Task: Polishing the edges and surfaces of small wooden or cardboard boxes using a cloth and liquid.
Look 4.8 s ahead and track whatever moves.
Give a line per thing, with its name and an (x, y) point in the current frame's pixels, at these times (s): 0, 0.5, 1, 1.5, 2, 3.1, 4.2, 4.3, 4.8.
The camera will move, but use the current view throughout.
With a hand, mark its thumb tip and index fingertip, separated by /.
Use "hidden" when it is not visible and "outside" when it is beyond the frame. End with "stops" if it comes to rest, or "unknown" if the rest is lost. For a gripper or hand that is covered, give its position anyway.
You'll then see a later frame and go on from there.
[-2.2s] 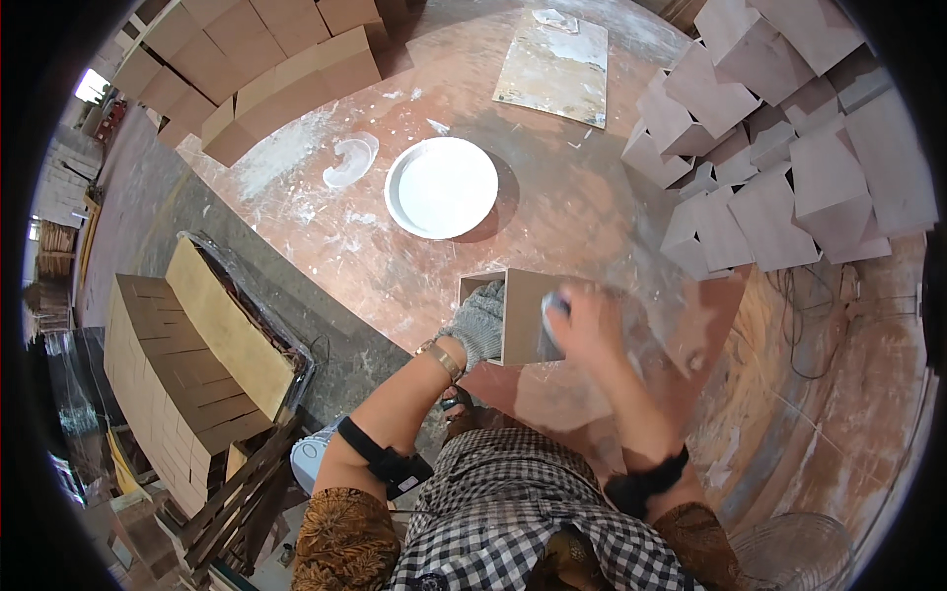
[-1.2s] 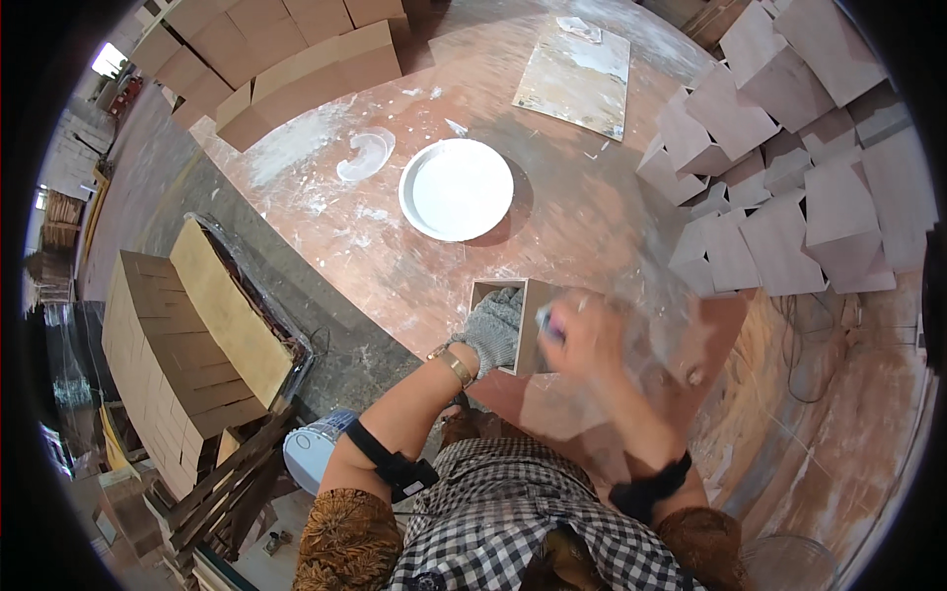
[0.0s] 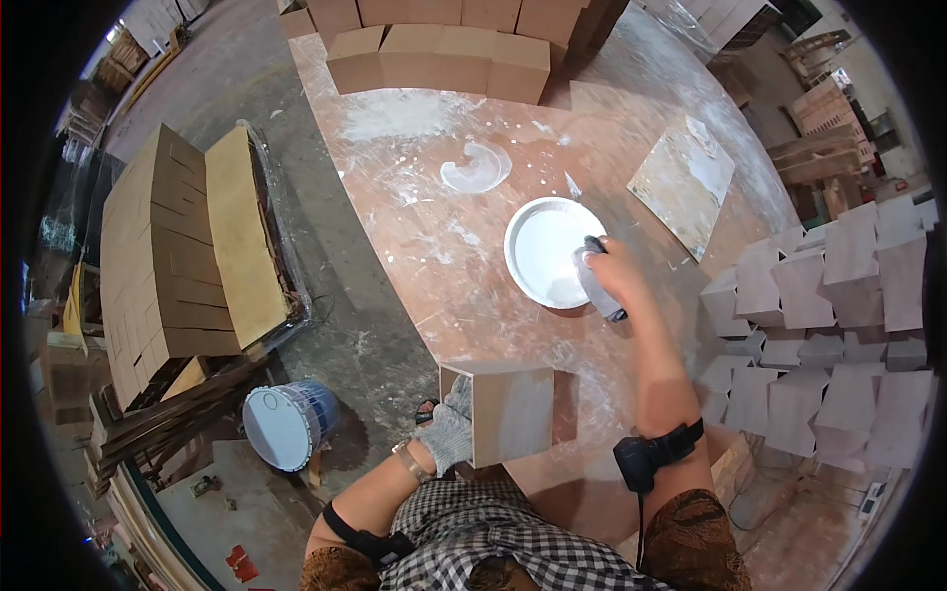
small open wooden box: (500, 412) (528, 404) (568, 400) (559, 400) (560, 400) (556, 401) stops
blue-grey polishing cloth: (598, 279) (617, 338) (593, 437) (603, 409) (612, 395) (592, 354) (562, 454) (584, 414) (589, 395)
left hand: (507, 429)/(517, 389) (534, 425)/(541, 378) (574, 419)/(586, 386) (570, 421)/(580, 386) (568, 423)/(580, 387) (565, 411)/(574, 383) (546, 417)/(561, 383) (545, 414)/(559, 383) (557, 413)/(571, 383)
right hand: (589, 255)/(589, 250) (611, 318)/(609, 308) (602, 447)/(601, 431) (611, 425)/(615, 410) (617, 410)/(621, 398) (592, 388)/(597, 378) (571, 453)/(576, 446) (588, 424)/(594, 418) (595, 409)/(599, 399)

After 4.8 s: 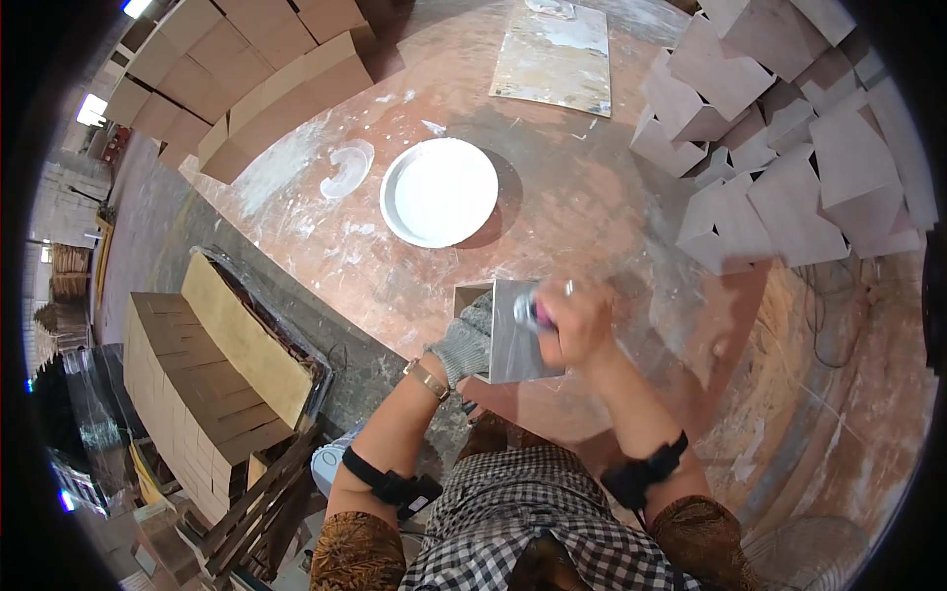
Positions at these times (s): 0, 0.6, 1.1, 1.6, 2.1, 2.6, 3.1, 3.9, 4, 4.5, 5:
small open wooden box: (511, 331) (505, 339) (508, 327) (487, 333) (465, 362) (500, 349) (491, 367) (527, 354) stops
blue-grey polishing cloth: (530, 310) (479, 277) (557, 427) (608, 414) (615, 413) (530, 574) (653, 420) (557, 399) (544, 412) (570, 378) (588, 331)
left hand: (522, 344)/(527, 306) (513, 324)/(522, 308) (511, 352)/(515, 315) (489, 375)/(505, 327) (448, 365)/(489, 327) (511, 402)/(529, 359) (491, 399)/(505, 353) (531, 358)/(526, 326) (525, 364)/(522, 337) (528, 372)/(530, 339) unknown
right hand: (545, 321)/(543, 309) (495, 287)/(494, 274) (555, 437)/(557, 427) (630, 401)/(632, 380) (629, 404)/(636, 383) (576, 589)/(545, 546) (699, 396)/(681, 377) (568, 401)/(566, 393) (551, 414)/(552, 405) (577, 382)/(580, 374) (592, 338)/(597, 332)

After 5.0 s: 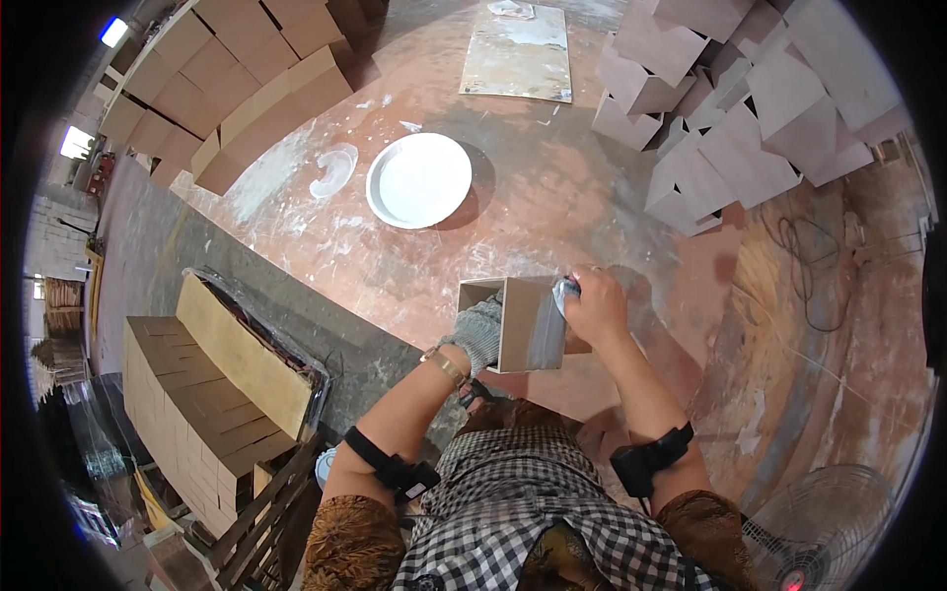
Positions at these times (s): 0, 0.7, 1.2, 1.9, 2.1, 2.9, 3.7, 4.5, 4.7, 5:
small open wooden box: (508, 329) (511, 328) (527, 329) (525, 330) (528, 343) (531, 341) (518, 335) (508, 337) (503, 336) (510, 333)
blue-grey polishing cloth: (565, 294) (528, 313) (534, 267) (528, 364) (539, 280) (535, 287) (626, 278) (543, 302) (530, 338) (567, 392)
right hand: (570, 300)/(574, 294) (539, 323)/(542, 314) (543, 278)/(544, 266) (544, 369)/(539, 353) (548, 290)/(553, 282) (548, 296)/(546, 275) (639, 252)/(637, 246) (554, 316)/(557, 300) (544, 350)/(544, 339) (561, 385)/(566, 374)

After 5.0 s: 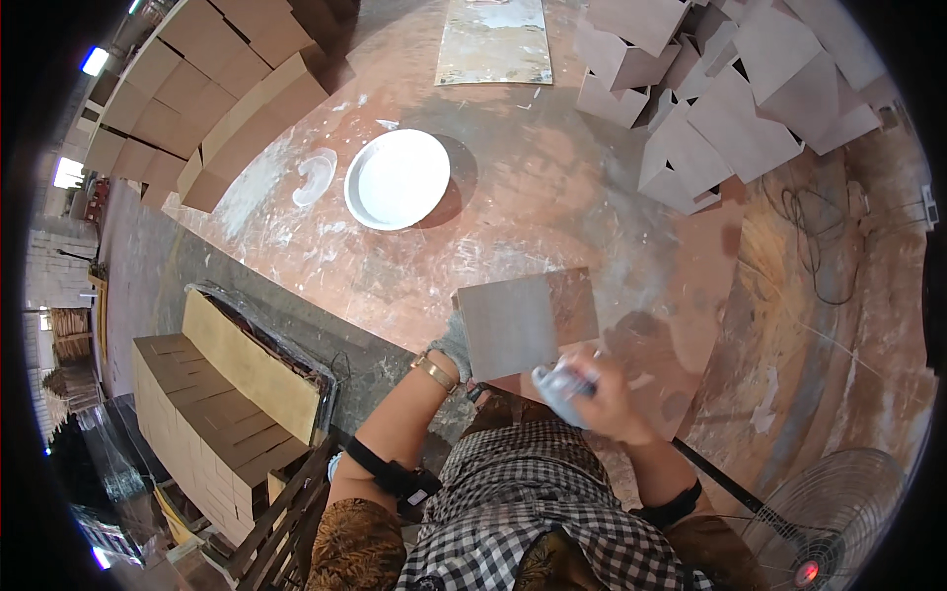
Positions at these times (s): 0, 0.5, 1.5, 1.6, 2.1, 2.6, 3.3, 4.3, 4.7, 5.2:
blue-grey polishing cloth: (562, 390) (558, 311) (498, 370) (510, 315) (542, 279) (557, 314) (566, 387) (516, 268) (530, 287) (507, 285)
left hand: (516, 336)/(526, 315) (526, 322)/(526, 297) (524, 314)/(534, 299) (537, 313)/(543, 297) (540, 328)/(540, 302) (521, 314)/(532, 294) (528, 332)/(527, 299) (527, 312)/(534, 295) (543, 319)/(542, 295) (531, 308)/(536, 286)
right hand: (556, 382)/(561, 371) (540, 288)/(557, 278) (501, 365)/(510, 349) (508, 310)/(518, 296) (532, 270)/(542, 262) (556, 308)/(566, 297) (563, 392)/(564, 380) (527, 278)/(534, 270) (530, 290)/(541, 284) (519, 285)/(522, 276)

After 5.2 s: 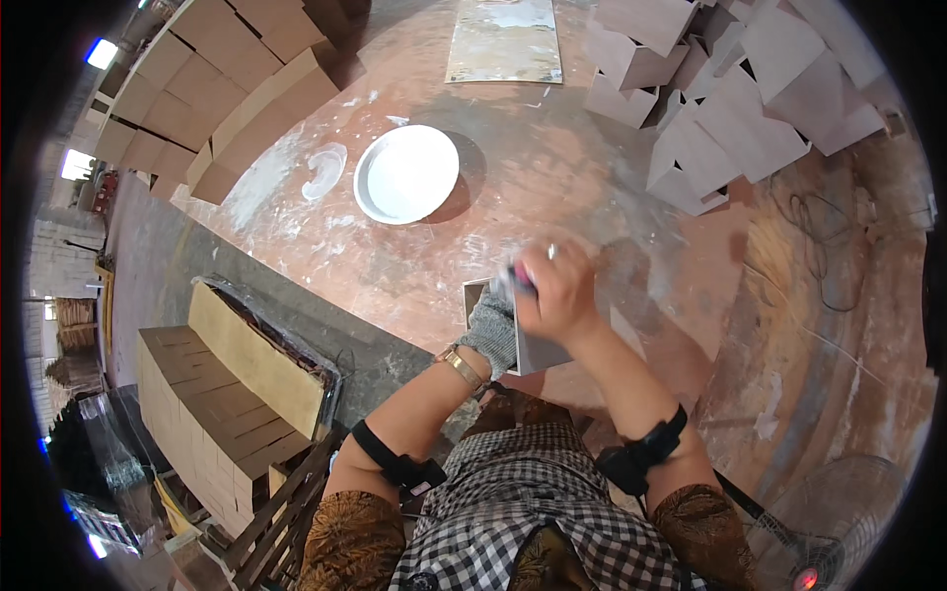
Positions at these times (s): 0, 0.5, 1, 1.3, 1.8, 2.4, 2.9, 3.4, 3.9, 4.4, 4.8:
small open wooden box: (522, 328) (515, 327) (508, 332) (511, 332) (518, 327) (508, 310) (446, 302) (404, 326) (442, 321) (455, 319) (469, 304)
blue-grey polishing cloth: (512, 281) (529, 301) (539, 321) (511, 293) (509, 262) (634, 397) (627, 358) (409, 370) (626, 347) stops
left hand: (536, 305)/(542, 284) (524, 315)/(537, 306) (533, 341)/(537, 308) (528, 338)/(529, 322) (526, 305)/(536, 285) (510, 324)/(515, 295) (463, 311)/(473, 270) (474, 353)/(472, 313) (456, 328)/(460, 290) (466, 312)/(472, 279) (481, 311)/(473, 285)
right hand: (524, 281)/(527, 272) (543, 304)/(544, 296) (552, 320)/(556, 313) (522, 298)/(527, 289) (512, 263)/(524, 256) (626, 393)/(629, 380) (646, 334)/(648, 322) (425, 356)/(436, 338) (672, 304)/(647, 284) (662, 316)/(647, 305) (648, 315)/(640, 307)

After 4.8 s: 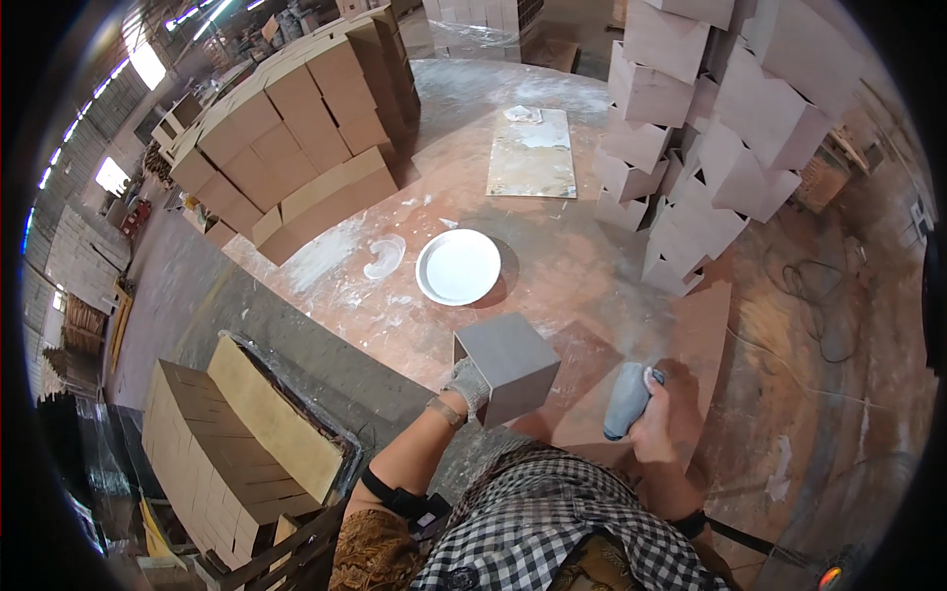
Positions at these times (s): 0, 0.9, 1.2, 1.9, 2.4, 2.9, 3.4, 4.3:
small open wooden box: (506, 368) (529, 360) (531, 322) (540, 206) hidden hidden hidden hidden
blue-grey polishing cloth: (629, 399) (625, 449) (628, 439) (631, 397) (628, 418) (629, 418) (644, 421) (619, 417)
left hand: (516, 372)/(509, 355) (501, 394)/(517, 380) (532, 364)/(526, 354) (537, 240)/(539, 229) unknown
right hand: (646, 372)/(640, 368) (643, 426)/(636, 423) (649, 418)/(640, 413) (654, 377)/(647, 373) (653, 408)/(650, 403) (655, 415)/(654, 412) (666, 419)/(649, 423) (636, 418)/(624, 417)

